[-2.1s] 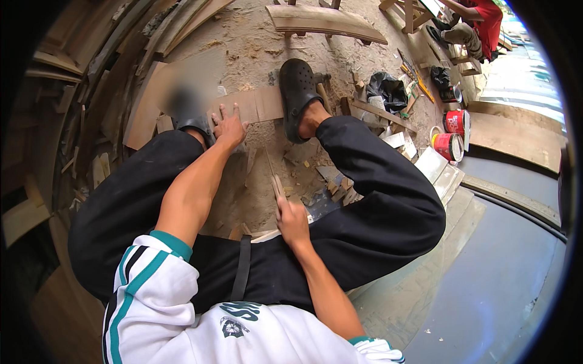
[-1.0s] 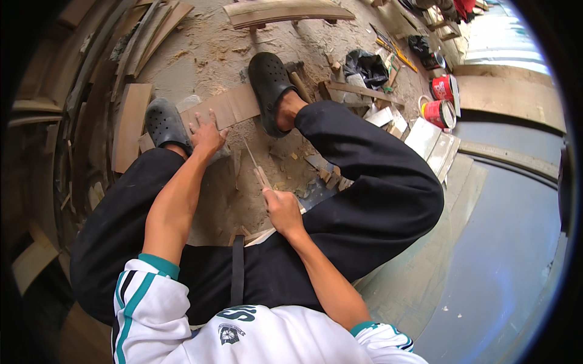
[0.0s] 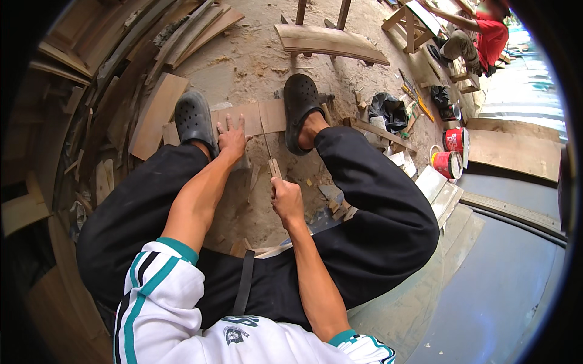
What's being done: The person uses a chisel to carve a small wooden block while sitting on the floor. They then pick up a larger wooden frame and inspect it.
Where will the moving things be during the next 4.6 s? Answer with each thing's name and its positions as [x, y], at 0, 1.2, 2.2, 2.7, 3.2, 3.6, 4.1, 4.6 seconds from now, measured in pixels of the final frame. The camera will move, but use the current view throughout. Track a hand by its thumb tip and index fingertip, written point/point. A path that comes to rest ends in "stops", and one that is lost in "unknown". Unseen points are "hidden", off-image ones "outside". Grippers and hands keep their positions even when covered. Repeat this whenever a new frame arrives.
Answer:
hand saw with wooden handle: [272, 159] [267, 171] [270, 157] [269, 156] [271, 182] [273, 194] [274, 185] [271, 159]
right hand: [275, 179]/[273, 194] [271, 192]/[267, 208] [272, 184]/[271, 198] [270, 181]/[266, 195] [277, 199]/[272, 219] [275, 212]/[272, 230] [275, 207]/[275, 218] [274, 187]/[274, 197]

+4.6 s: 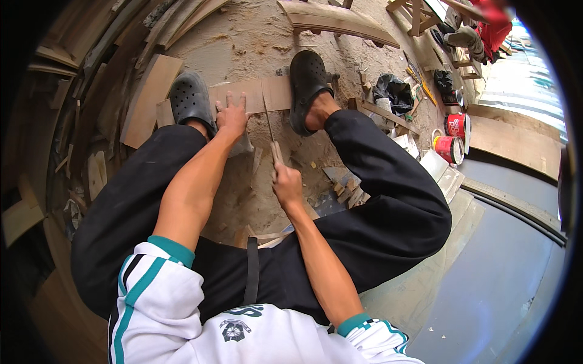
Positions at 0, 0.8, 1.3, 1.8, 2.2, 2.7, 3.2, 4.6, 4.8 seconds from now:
hand saw with wooden handle: [273, 142] [273, 141] [274, 144] [277, 172] [278, 175] [275, 163] [272, 137] [274, 170] [278, 155]
right hand: [278, 171]/[278, 182] [276, 170]/[276, 183] [277, 173]/[276, 186] [281, 194]/[280, 209] [279, 197]/[279, 208] [279, 186]/[279, 197] [276, 167]/[276, 175] [276, 191]/[276, 204] [282, 183]/[280, 199]

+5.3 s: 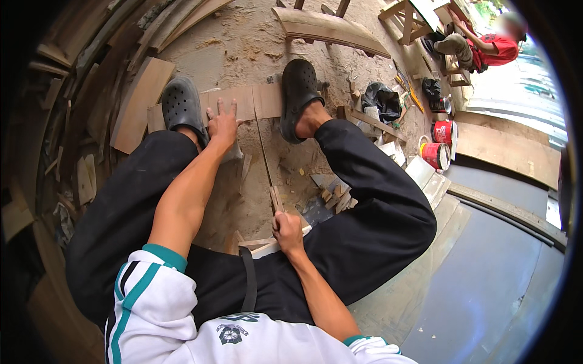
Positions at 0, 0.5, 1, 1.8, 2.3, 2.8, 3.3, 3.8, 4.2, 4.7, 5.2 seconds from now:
hand saw with wooden handle: [271, 184] [272, 150] [270, 143] [279, 152] [277, 151] [282, 165] [280, 139] [281, 161] [279, 170] [281, 167] [275, 149]
right hand: [274, 208]/[275, 216] [273, 181]/[272, 192] [275, 170]/[270, 185] [275, 179]/[284, 192] [279, 185]/[286, 192] [284, 194]/[287, 199] [281, 167]/[284, 174] [281, 191]/[285, 198] [281, 199]/[285, 205] [280, 197]/[284, 202] [275, 183]/[278, 189]

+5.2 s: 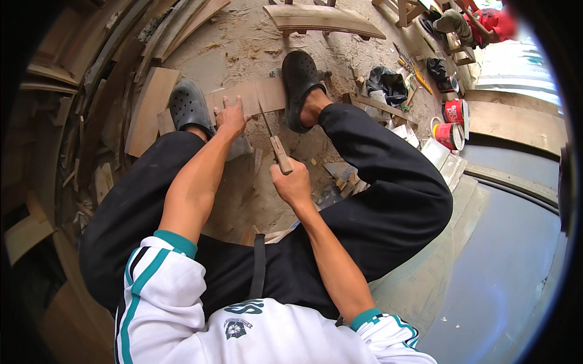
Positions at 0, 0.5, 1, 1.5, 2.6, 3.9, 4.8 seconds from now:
hand saw with wooden handle: [273, 137] [280, 164] [273, 148] [274, 144] [270, 138] [274, 161] [271, 142]
left hand: [248, 117]/[237, 96] [240, 122]/[234, 98] [238, 125]/[235, 98] [235, 133]/[235, 105] [237, 137]/[236, 107] [230, 132]/[233, 106] [228, 132]/[235, 107]
right hand: [277, 171]/[281, 176] [282, 195]/[285, 198] [277, 182]/[279, 185] [277, 181]/[282, 186] [273, 176]/[278, 180] [274, 189]/[279, 192] [274, 180]/[280, 185]

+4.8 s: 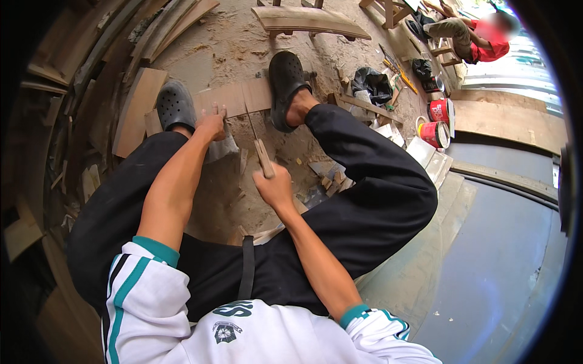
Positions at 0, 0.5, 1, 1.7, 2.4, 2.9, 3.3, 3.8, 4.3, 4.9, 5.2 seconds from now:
hand saw with wooden handle: [258, 141] [273, 170] [255, 136] [258, 150] [263, 159] [262, 152] [264, 163] [259, 153] [261, 157] [259, 153] [258, 147]
left hand: [215, 133]/[222, 108] [216, 136]/[222, 109] [213, 133]/[222, 106] [215, 136]/[221, 107] [216, 138]/[218, 107] [219, 137]/[221, 106] [218, 135]/[221, 107] [216, 133]/[220, 106] [219, 135]/[222, 107] [223, 134]/[223, 108] [225, 123]/[220, 109]
right hand: [260, 179]/[266, 184] [270, 198]/[273, 198] [255, 177]/[261, 178] [260, 186]/[265, 189] [262, 195]/[266, 195] [263, 193]/[267, 195] [267, 196]/[273, 199] [261, 189]/[267, 191] [265, 197]/[270, 199] [260, 185]/[264, 189] [260, 184]/[266, 190]

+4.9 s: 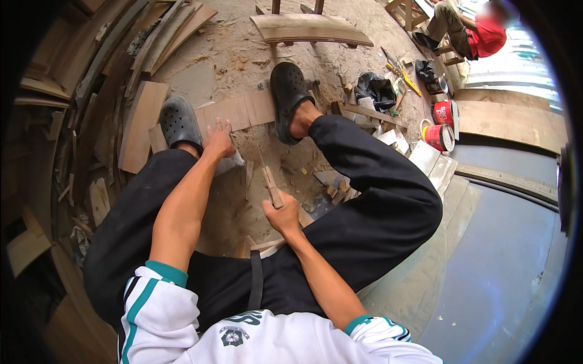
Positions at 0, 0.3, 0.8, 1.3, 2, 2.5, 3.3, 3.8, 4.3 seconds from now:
hand saw with wooden handle: [265, 167] [264, 163] [276, 184] [262, 165] [265, 161] [275, 171] [274, 170] [266, 151] [280, 166]
thin light wooden plank: [224, 115] [222, 115] [222, 114] [223, 113] [225, 112] [219, 106] [217, 108] [220, 108] [215, 104]
left hand: [229, 146]/[228, 119] [231, 134]/[225, 120] [231, 132]/[225, 119] [232, 131]/[225, 119] [232, 129]/[224, 117] [227, 122]/[220, 112] [228, 124]/[220, 114] [230, 125]/[221, 116] [219, 120]/[216, 111]
right hand: [267, 200]/[271, 203] [266, 200]/[273, 205] [274, 213]/[281, 216] [267, 205]/[271, 205] [267, 197]/[273, 201] [277, 207]/[283, 209] [276, 203]/[281, 201] [276, 193]/[283, 194] [285, 200]/[292, 201]

